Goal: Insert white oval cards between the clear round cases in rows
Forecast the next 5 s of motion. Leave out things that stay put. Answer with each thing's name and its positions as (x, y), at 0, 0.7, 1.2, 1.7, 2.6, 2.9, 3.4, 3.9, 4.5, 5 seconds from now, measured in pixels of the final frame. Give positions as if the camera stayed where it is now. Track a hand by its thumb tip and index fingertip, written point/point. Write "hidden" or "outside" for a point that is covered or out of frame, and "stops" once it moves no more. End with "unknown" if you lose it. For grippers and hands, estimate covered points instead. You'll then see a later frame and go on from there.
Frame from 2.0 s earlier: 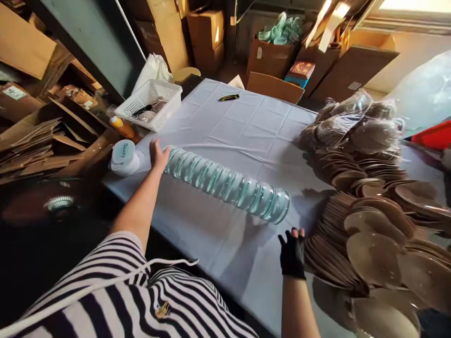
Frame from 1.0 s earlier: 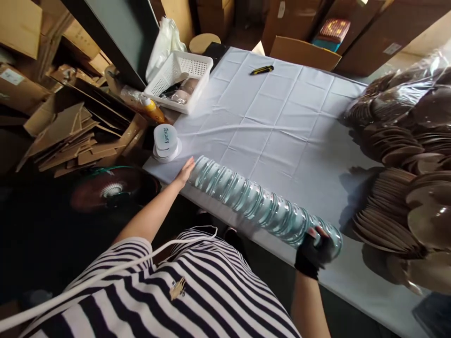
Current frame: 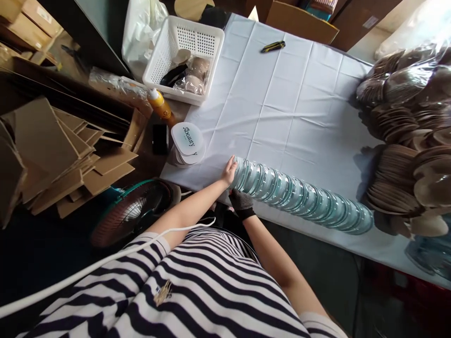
left hand: (235, 162)/(234, 155) (247, 174)/(248, 167) (245, 173)/(246, 166) (260, 184)/(263, 173) (269, 190)/(274, 178) (269, 192)/(274, 179) (271, 192)/(276, 179) (281, 200)/(291, 186) stops
right hand: (231, 193)/(231, 193) (252, 168)/(252, 167) (241, 198)/(240, 198) (267, 167)/(263, 161) (280, 185)/(279, 178) (278, 174)/(274, 172) (264, 207)/(260, 205) (292, 181)/(291, 175) (292, 180)/(289, 177) (278, 211)/(275, 208)

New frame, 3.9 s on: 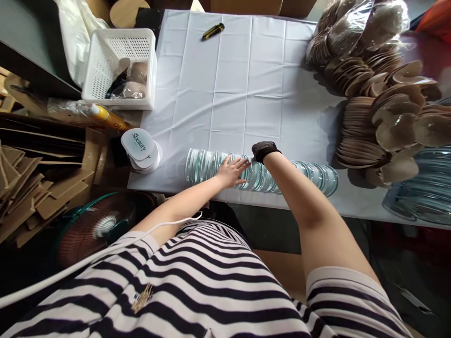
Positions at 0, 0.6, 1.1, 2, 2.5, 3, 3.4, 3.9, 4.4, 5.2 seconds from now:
row of clear round cases: (259, 174) (259, 173) (259, 172) (252, 170) (250, 171) (247, 170) (247, 172) (245, 170) (244, 170) (236, 171)
left hand: (245, 180)/(251, 164) (245, 180)/(252, 163) (246, 181)/(250, 165) (259, 182)/(260, 165) (269, 185)/(272, 165) (272, 185)/(273, 167) (272, 184)/(273, 168) (280, 187)/(284, 169) (283, 188)/(290, 173) (295, 190)/(304, 176)
right hand: (254, 159)/(254, 155) (252, 158)/(250, 157) (248, 192)/(247, 190) (262, 185)/(260, 183) (281, 170)/(279, 165) (277, 166)/(272, 165) (278, 181)/(275, 181) (289, 184)/(285, 180) (294, 171)/(290, 170) (303, 169)/(298, 165)

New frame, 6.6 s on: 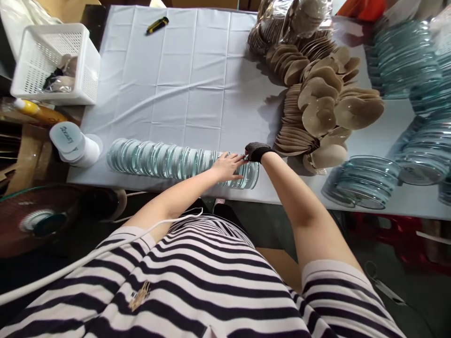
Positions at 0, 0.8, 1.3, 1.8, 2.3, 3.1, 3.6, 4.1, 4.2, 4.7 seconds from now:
row of clear round cases: (183, 162) (193, 164) (180, 163) stops
handful of white oval cards: (67, 137) (67, 137) (65, 136) (79, 140) (76, 137) (102, 178) (70, 168) (156, 182) (174, 178) (216, 186)
left hand: (243, 177)/(248, 161) (238, 170)/(243, 154) (90, 149)/(72, 141) (98, 163)/(92, 147) (86, 159)/(67, 143) (100, 178)/(97, 168) (73, 168)/(95, 169) (149, 172)/(164, 172) (165, 174)/(178, 177) (207, 180)/(216, 180)

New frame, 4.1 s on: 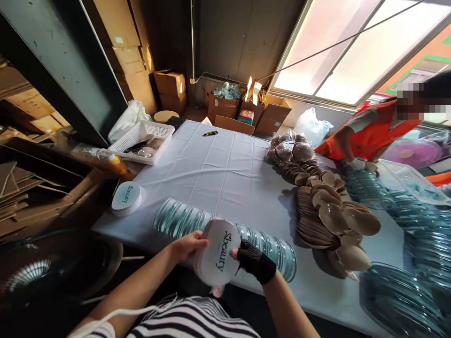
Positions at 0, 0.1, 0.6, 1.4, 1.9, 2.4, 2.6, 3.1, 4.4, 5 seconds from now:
handful of white oval cards: (218, 253) (237, 253) (276, 272) (264, 243) (260, 239) (299, 232) (297, 234) (298, 234) hidden (281, 229)
white oval card: hidden hidden hidden hidden (285, 249) (282, 270) (283, 271) (278, 266) hidden hidden
white oval card: hidden hidden hidden hidden hidden hidden hidden hidden (271, 283) (268, 265)
left hand: (211, 239)/(215, 241) (225, 245)/(227, 250) (259, 260)/(260, 260) (252, 238)/(251, 233) (250, 234)/(247, 229) (284, 229)/(284, 229) stops
right hand: (229, 246)/(225, 246) (244, 254)/(237, 253) (278, 266)/(267, 263) (273, 248)/(266, 238) (293, 267)/(299, 260) (288, 284)/(284, 274) (291, 279)/(289, 279) (276, 267)/(273, 265) (276, 296)/(275, 289) (268, 266)/(265, 266)

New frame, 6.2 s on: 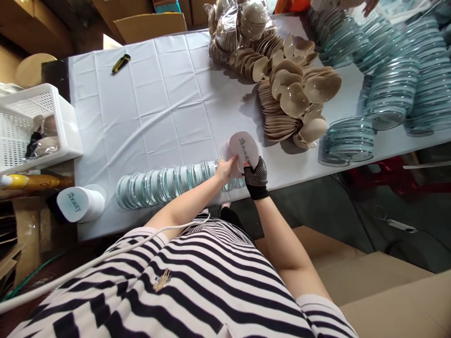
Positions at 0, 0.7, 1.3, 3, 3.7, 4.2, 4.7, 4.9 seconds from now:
handful of white oval cards: (241, 152) (228, 147) (227, 153) (208, 152) (207, 153) (209, 152) (208, 155) (205, 160)
white oval card: (245, 150) (234, 182) hidden hidden hidden hidden hidden hidden
left hand: (236, 155)/(234, 152) (222, 148)/(220, 146) (226, 151)/(224, 149) (202, 154)/(202, 154) (203, 154)/(202, 154) (205, 153)/(205, 155) (207, 154)/(206, 155) (201, 160)/(201, 158)
right hand: (252, 161)/(256, 153) (234, 187)/(235, 186) unknown

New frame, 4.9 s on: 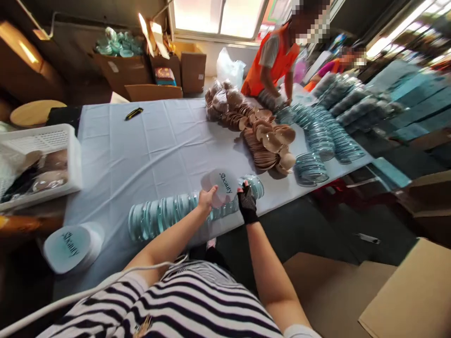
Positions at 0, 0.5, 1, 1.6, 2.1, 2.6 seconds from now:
handful of white oval cards: (219, 185) (211, 180) (206, 180) stops
white oval card: (225, 183) (242, 186) (219, 206) (217, 205) hidden hidden
left hand: (217, 185)/(215, 184) (210, 180)/(208, 179) (202, 180)/(201, 181) stops
right hand: (235, 191)/(236, 185) (245, 193)/(245, 193) (221, 213)/(224, 212) (217, 209)/(217, 210) (212, 217)/(209, 216) unknown

